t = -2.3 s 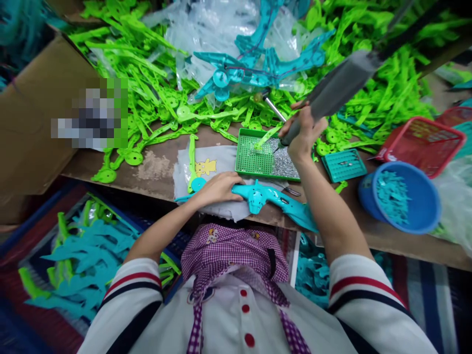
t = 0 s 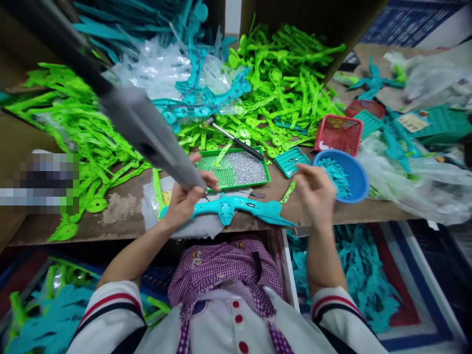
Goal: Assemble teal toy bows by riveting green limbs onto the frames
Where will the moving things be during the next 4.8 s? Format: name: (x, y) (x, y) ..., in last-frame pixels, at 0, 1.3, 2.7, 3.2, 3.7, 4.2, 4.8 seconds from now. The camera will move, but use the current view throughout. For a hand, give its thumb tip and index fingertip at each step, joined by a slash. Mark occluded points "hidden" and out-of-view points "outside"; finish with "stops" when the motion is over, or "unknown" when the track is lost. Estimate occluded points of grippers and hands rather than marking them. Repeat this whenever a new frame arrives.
grey electric screwdriver: (155, 138) hidden (63, 112) (112, 122) (227, 112) (230, 124) (249, 109)
teal toy bow frame: (225, 207) (227, 211) (222, 212) (214, 211) stops
right hand: (292, 175)/(292, 163) (250, 201)/(249, 202) (237, 200)/(237, 196) (112, 163)/(116, 133) (196, 130)/(196, 125) (211, 135)/(203, 133) (233, 127)/(223, 130)

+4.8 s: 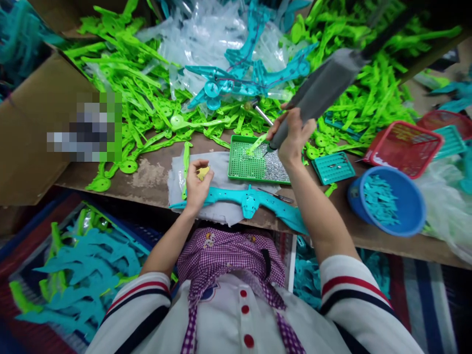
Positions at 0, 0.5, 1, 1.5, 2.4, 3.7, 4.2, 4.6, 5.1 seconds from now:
grey electric screwdriver: (319, 94) (340, 174) (330, 174) (355, 180) (357, 179) (304, 171) (209, 122) (192, 123) (158, 122)
left hand: (212, 171)/(206, 163) (227, 182)/(223, 174) (238, 203)/(241, 190) (272, 206)/(272, 206) (278, 208)/(275, 203) (267, 212)/(269, 188) (245, 146)/(239, 127) (223, 144)/(201, 134) (201, 157)/(175, 148)
right hand: (297, 112)/(275, 115) (313, 192)/(294, 177) (305, 191)/(289, 177) (322, 201)/(295, 184) (321, 200)/(297, 182) (296, 199)/(281, 182) (327, 178)/(321, 161) (306, 114)/(299, 116) (279, 95)/(277, 94)

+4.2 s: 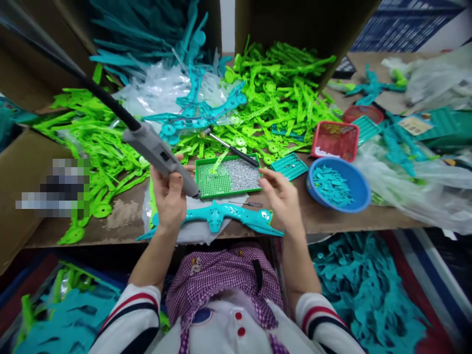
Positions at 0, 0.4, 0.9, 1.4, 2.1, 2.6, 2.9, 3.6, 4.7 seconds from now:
grey electric screwdriver: (159, 157) (149, 160) (118, 167) (118, 126) stops
clear plastic blade piece: hidden hidden hidden (285, 160) (299, 203) (284, 204) (284, 203) (285, 202) (283, 208)
left hand: (177, 171)/(174, 157) (168, 172)/(153, 169) (153, 187)/(131, 185) (181, 198)/(162, 186) (265, 234)/(269, 211) (265, 232)/(270, 211) (265, 233)/(270, 211) (265, 232)/(271, 212) (264, 237)/(278, 215)
right hand: (256, 179)/(252, 167) (250, 131)/(247, 133) (225, 121)/(224, 120) (291, 181)/(285, 181) (288, 218)/(290, 214) (275, 217)/(278, 217) (274, 216)/(279, 216) (271, 216)/(277, 218) (292, 185)/(292, 194)

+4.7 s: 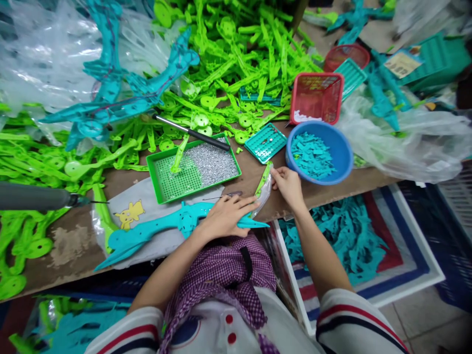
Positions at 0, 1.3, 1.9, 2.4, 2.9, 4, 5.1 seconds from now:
teal toy bow frame: (187, 217) (188, 222) (188, 222) (188, 221) (188, 216) (187, 216) (194, 210)
left hand: (247, 229)/(259, 203) (250, 229)/(260, 204) (251, 231)/(261, 205) (251, 230)/(261, 205) (258, 189)/(260, 184) (261, 184)/(264, 178) (266, 189)/(264, 184)
right hand: (270, 166)/(272, 175) (267, 176)/(275, 170) (266, 171)/(275, 173) (265, 170)/(274, 172) (269, 170)/(273, 172) (268, 170)/(272, 174) (262, 161)/(259, 157)

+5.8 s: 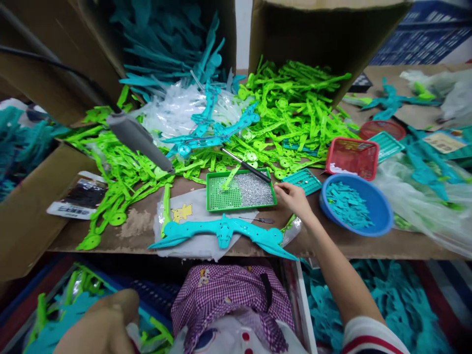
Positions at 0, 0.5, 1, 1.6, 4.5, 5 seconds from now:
right hand: (275, 187)/(273, 188) (307, 222)/(303, 222) (301, 226)/(297, 224) (302, 225)/(300, 225) (289, 139)/(286, 140) (276, 134)/(276, 134)

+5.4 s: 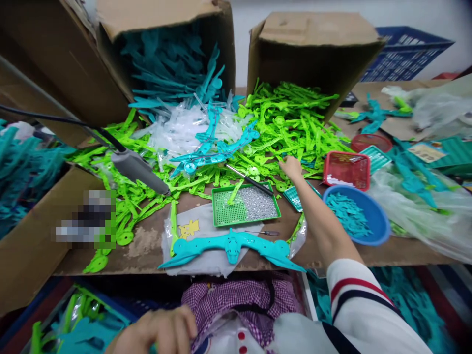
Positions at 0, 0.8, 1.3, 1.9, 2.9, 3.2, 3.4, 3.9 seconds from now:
green plastic bow limb: (279, 159) (307, 197) (299, 247) (314, 230) (321, 236) (308, 230) (304, 229) (300, 228)
right hand: (280, 162)/(284, 161) (310, 208)/(311, 202) (324, 246)/(320, 241) (318, 224)/(309, 216) (324, 228)/(325, 224) (307, 227)/(308, 221) (304, 225)/(305, 221) (299, 225)/(301, 222)

